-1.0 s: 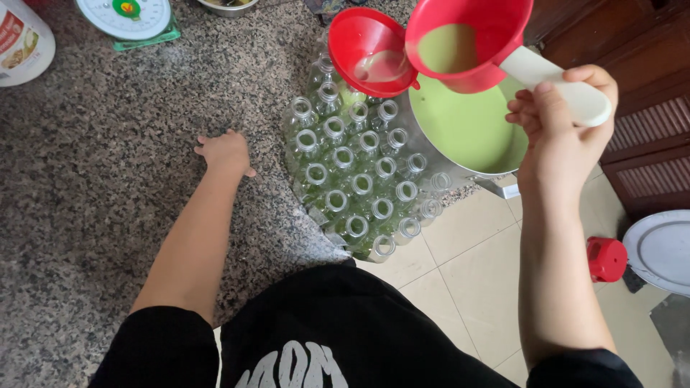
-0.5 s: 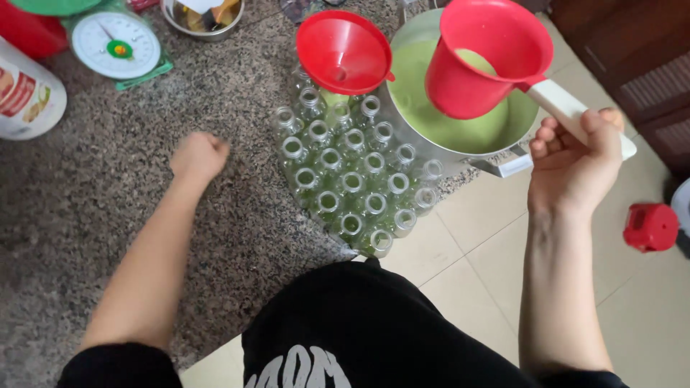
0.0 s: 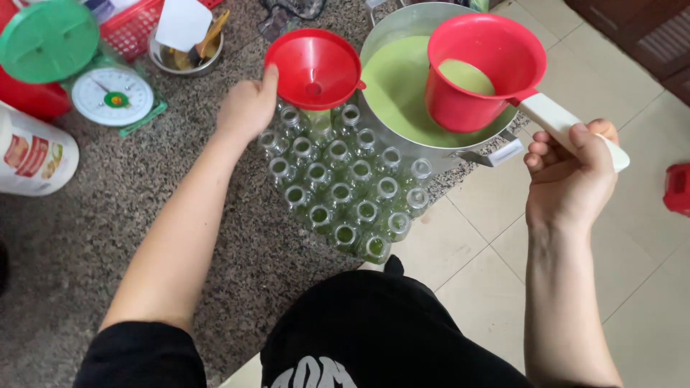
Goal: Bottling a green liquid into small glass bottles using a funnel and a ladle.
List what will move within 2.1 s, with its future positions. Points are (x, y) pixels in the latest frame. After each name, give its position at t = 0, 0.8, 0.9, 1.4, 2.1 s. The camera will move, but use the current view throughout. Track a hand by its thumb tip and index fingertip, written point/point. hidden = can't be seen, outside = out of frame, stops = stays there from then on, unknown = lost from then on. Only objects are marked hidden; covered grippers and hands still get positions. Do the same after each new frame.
red plastic funnel: (313, 69) (298, 56) (300, 58) (299, 40) (338, 61)
red ladle with white handle: (501, 80) (503, 84) (503, 87) (509, 84) (515, 62)
left hand: (270, 63)/(272, 97) (256, 72)/(263, 106) (257, 72)/(263, 106) (259, 61)/(271, 95) (301, 68)/(305, 105)
right hand: (580, 130)/(587, 131) (574, 134)/(583, 136) (574, 134)/(582, 137) (580, 136)/(589, 138) (583, 118)/(601, 113)

